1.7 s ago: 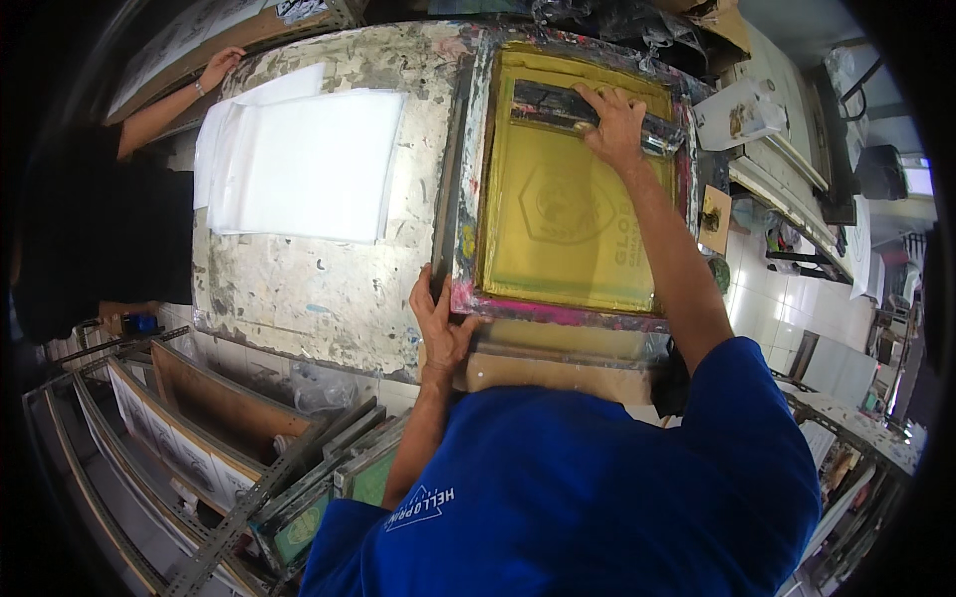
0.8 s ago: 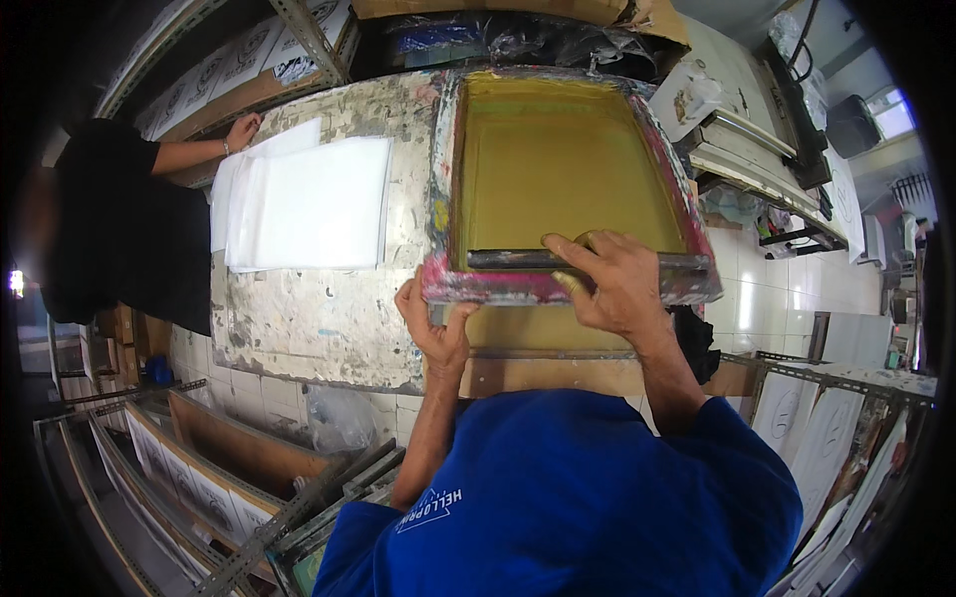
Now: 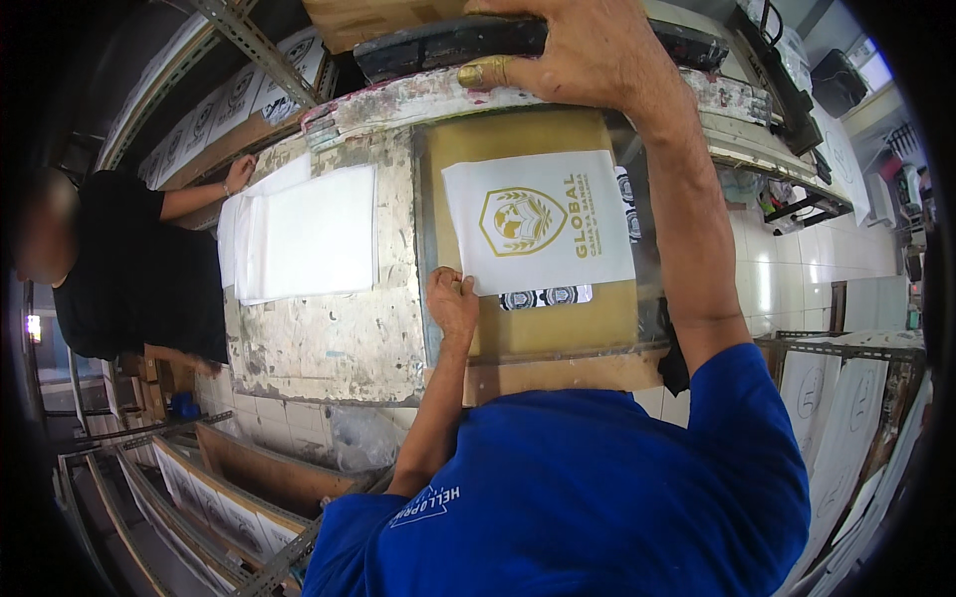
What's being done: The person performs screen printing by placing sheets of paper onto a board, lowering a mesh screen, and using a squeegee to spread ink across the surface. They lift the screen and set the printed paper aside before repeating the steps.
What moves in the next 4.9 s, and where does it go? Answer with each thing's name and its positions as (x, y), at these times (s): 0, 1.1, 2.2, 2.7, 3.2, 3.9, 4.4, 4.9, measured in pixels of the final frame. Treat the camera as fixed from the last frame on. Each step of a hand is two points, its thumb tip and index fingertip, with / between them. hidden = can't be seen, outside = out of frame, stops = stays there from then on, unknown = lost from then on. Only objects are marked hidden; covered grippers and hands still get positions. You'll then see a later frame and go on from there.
wooden screen frame with yellow mesh: (538, 93) (498, 73) (494, 73) (516, 78) (515, 78) (516, 75) (513, 75) (541, 157)
black squeegee: (530, 39) (475, 28) (469, 24) (485, 31) (449, 35) hidden hidden (538, 155)
white paper sheet: (538, 222) (348, 277) (139, 482) (139, 482) hidden hidden hidden hidden
white paper sheet: (308, 233) (308, 233) (303, 235) (468, 229) (528, 212) (535, 223) (536, 222) (520, 257)
left hand: (473, 280)/(453, 273) (290, 341)/(273, 345) (365, 259)/(362, 252) (497, 260)/(483, 230) (567, 245)/(561, 211) (575, 259)/(571, 226) (569, 259)/(565, 225) (454, 248)/(387, 205)
right hand: (482, 75)/(486, 12) (491, 58)/(489, 7) (490, 60)/(493, 13) (488, 57)/outside (485, 53)/outside (482, 54)/(491, 7) (479, 54)/outside (513, 190)/(506, 119)

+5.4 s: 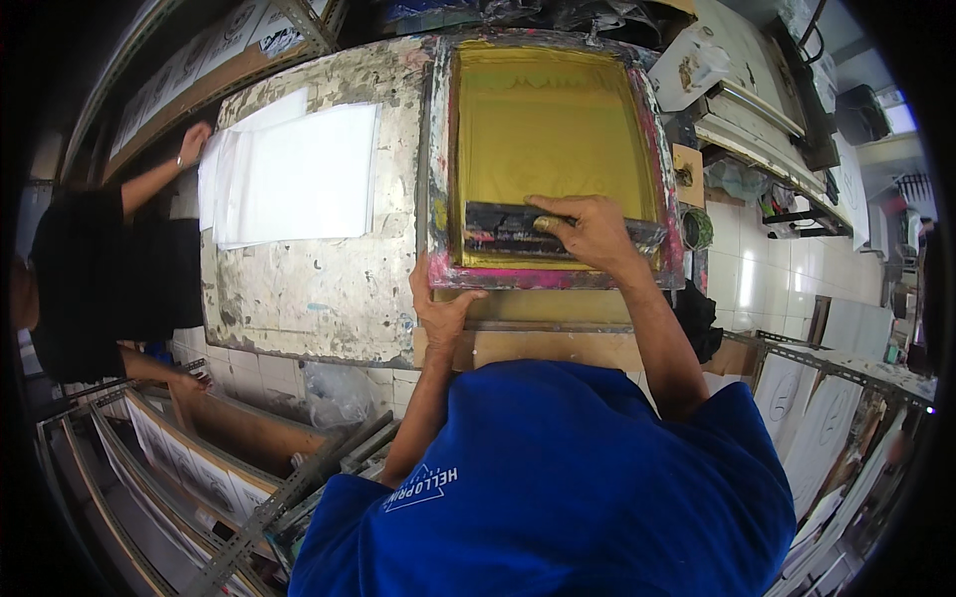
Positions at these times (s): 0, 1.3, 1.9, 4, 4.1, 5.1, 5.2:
wooden screen frame with yellow mesh: (556, 161) (548, 158) (565, 143) (533, 2) stops
black squeegee: (562, 231) (552, 100) (572, 223) hidden hidden hidden hidden
white paper sheet: hidden hidden hidden (294, 226) (279, 236) (89, 388) (89, 388)
white paper sheet: (299, 176) (299, 176) (299, 176) (299, 176) (299, 176) (395, 185) (432, 194)
left hand: (484, 290)/(431, 252) (485, 298)/(434, 265) (472, 261)/(403, 226) (264, 287)/(240, 296) (265, 282)/(239, 290) (467, 226)/(455, 206) (465, 230)/(451, 205)
right hand: (540, 228)/(534, 199) (542, 107)/(525, 82) (547, 254)/(546, 197) outside outside outside outside

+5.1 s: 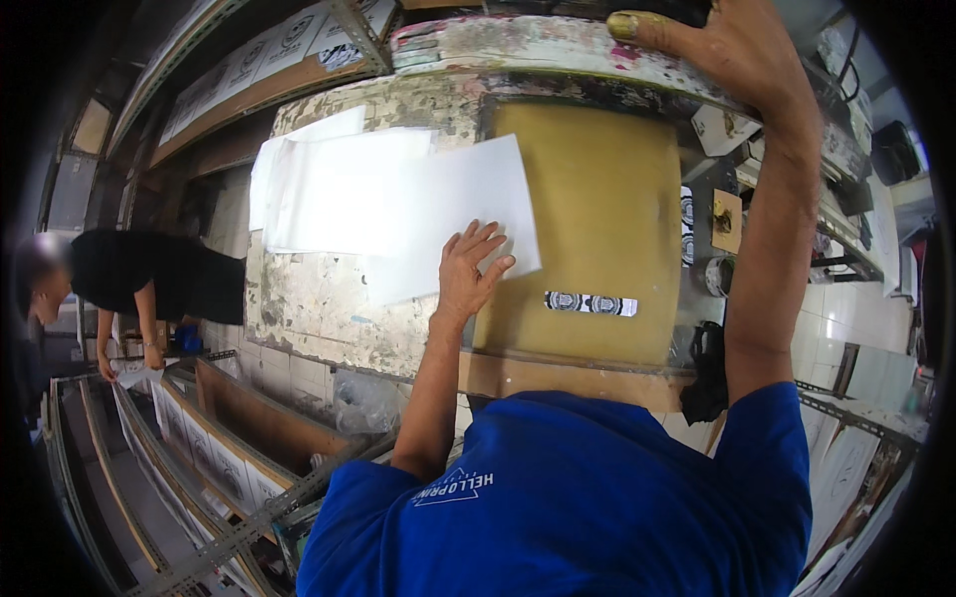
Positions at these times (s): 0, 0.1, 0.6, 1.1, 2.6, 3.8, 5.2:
wooden screen frame with yellow mesh: (590, 48) (588, 52) (614, 71) (617, 65) (615, 171) (594, 199) (618, 170)
black squeegee: hidden hidden hidden hidden (635, 184) (601, 163) (636, 197)
white paper sheet: (451, 221) (481, 232) (574, 206) (589, 223) (589, 276) stops
left hand: (512, 260)/(502, 239) (511, 262)/(499, 236) (601, 247)/(603, 214) (619, 269)/(623, 236) (511, 235)/(432, 180) (517, 329)/(481, 289) (473, 231)/(413, 194)
right hand: (622, 26)/outside (618, 30)/outside (605, 31)/outside (602, 24)/outside (610, 208)/(617, 148) (589, 173)/(582, 136) (601, 238)/(612, 159)

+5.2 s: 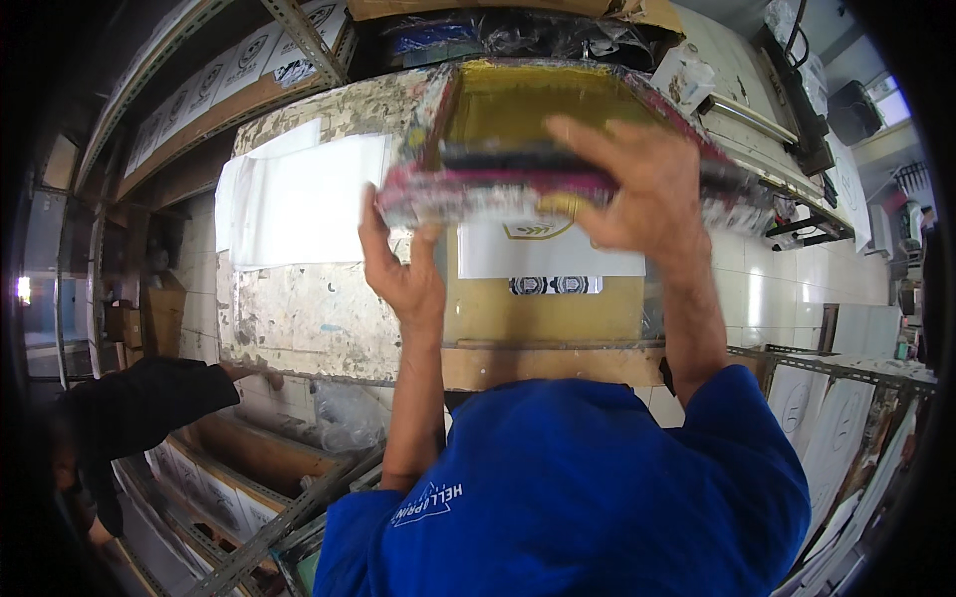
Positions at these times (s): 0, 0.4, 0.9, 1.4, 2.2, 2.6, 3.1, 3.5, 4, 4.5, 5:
wooden screen frame with yellow mesh: (565, 142) (558, 68) (552, 62) (560, 53) (520, 43) (516, 41) (524, 41) (545, 52) (561, 55) stops
black squeegee: (583, 161) (573, 20) (544, 15) (557, 5) outside outside outside outside hidden hidden hidden
white paper sheet: (545, 251) (545, 251) (556, 202) (544, 175) (241, 274) (137, 369) (137, 369) (137, 369) (137, 369) hidden hidden
white paper sheet: (306, 201) (306, 201) (306, 201) (306, 201) (306, 201) (308, 205) (358, 196) (480, 202) (546, 199) (551, 208) (553, 208)
left hand: (428, 217)/(367, 187) (472, 259)/(445, 246) (482, 244)/(469, 238) (432, 211)/(417, 200) (282, 285)/(256, 298) (370, 247)/(361, 243) (430, 230)/(425, 219) (502, 243)/(496, 213) (578, 245)/(577, 212) (583, 258)/(583, 227) (583, 259)/(583, 224)
right hand: (553, 206)/(554, 126) (547, 41)/outside (533, 34)/outside (544, 21)/outside (558, 29)/outside (557, 33)/outside (551, 28)/outside (551, 24)/outside (544, 18)/outside (544, 22)/outside (543, 20)/outside

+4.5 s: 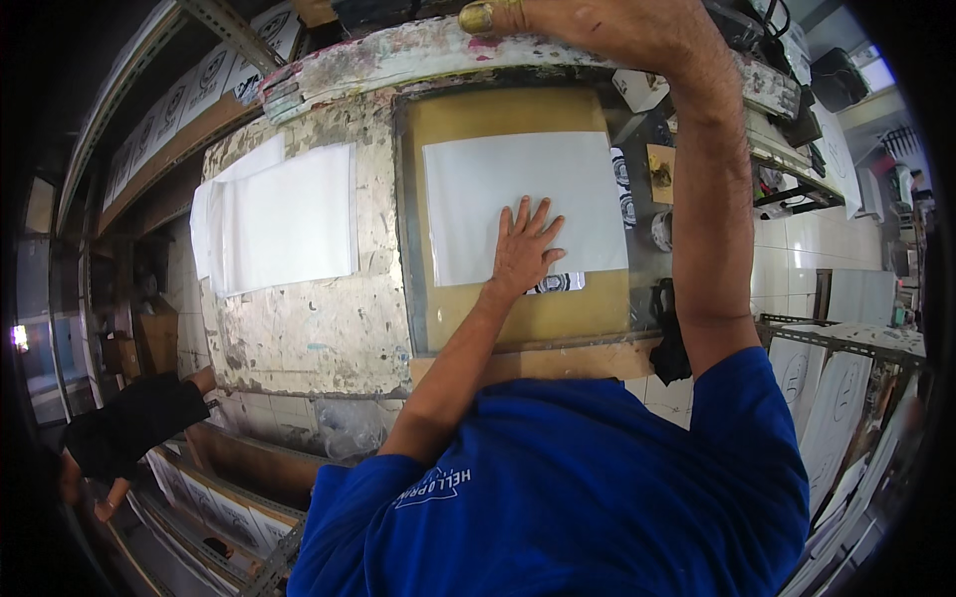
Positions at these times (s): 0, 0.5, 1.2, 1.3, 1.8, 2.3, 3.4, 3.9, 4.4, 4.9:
wooden screen frame with yellow mesh: (515, 51) (516, 49) (522, 110) (520, 138) (522, 183) (520, 179) (525, 179) (531, 162) (524, 55) (523, 127)
black squeegee: hidden hidden (539, 58) (530, 116) (540, 254) (538, 224) (531, 165) (544, 225) (527, 1) (532, 97)
white paper sheet: (524, 206) (526, 206) (519, 230) stops
left hand: (563, 252)/(561, 220) (563, 253)/(560, 216) (467, 230)/(374, 176) (415, 269)/(329, 194) (465, 320)/(417, 286) (468, 320)/(428, 292) (469, 320)/(422, 292) (431, 275)/(365, 253) (458, 266)/(419, 252) (441, 245)/(377, 214)
right hand: (484, 23)/outside (483, 20)/outside (505, 109)/(503, 16) (511, 159)/(505, 71) (522, 250)/(512, 228) (535, 240)/(511, 202) (522, 171)/(497, 149) (520, 266)/(512, 203) (497, 24)/outside (509, 136)/(503, 57)

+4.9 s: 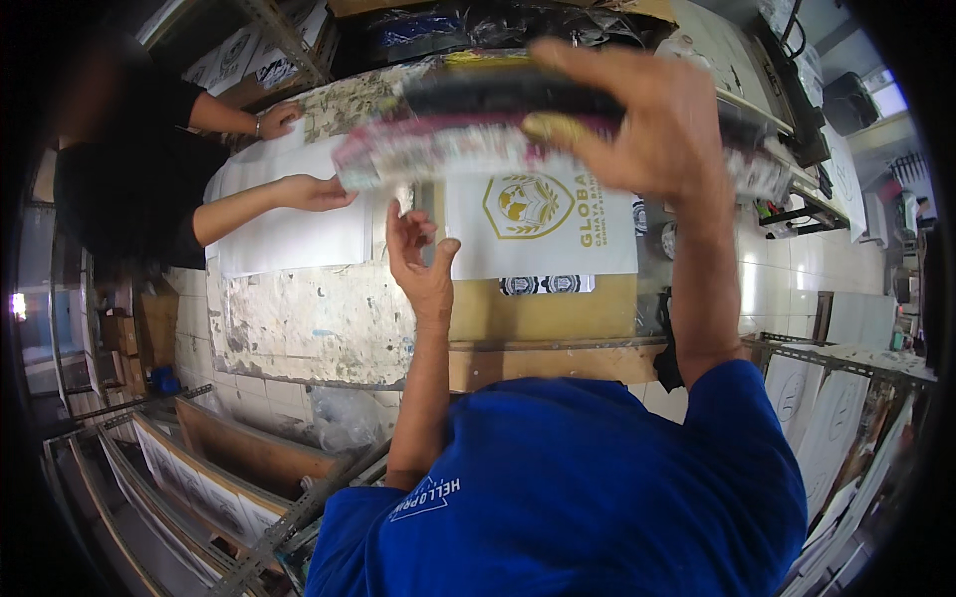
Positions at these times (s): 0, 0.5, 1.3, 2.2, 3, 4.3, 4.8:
wooden screen frame with yellow mesh: (550, 127) (544, 182) (541, 180) (541, 180) (567, 129) (541, 33) (535, 32)
black squeegee: (568, 96) (556, 236) (552, 207) (550, 102) (581, 80) outside outside
white paper sheet: (538, 224) (538, 224) (538, 224) (538, 224) (538, 224) (275, 268) (156, 405)
left hand: (460, 236)/(396, 202) (484, 317)/(428, 272) (488, 320)/(437, 280) (487, 320)/(437, 284) (454, 236)/(413, 225) (283, 304)/(244, 327) (356, 246)/(347, 236)
right hand: (543, 131)/(543, 55) (542, 242)/(533, 208) (549, 223)/(529, 183) (556, 107)/(546, 75) (556, 93)/(525, 24) outside outside

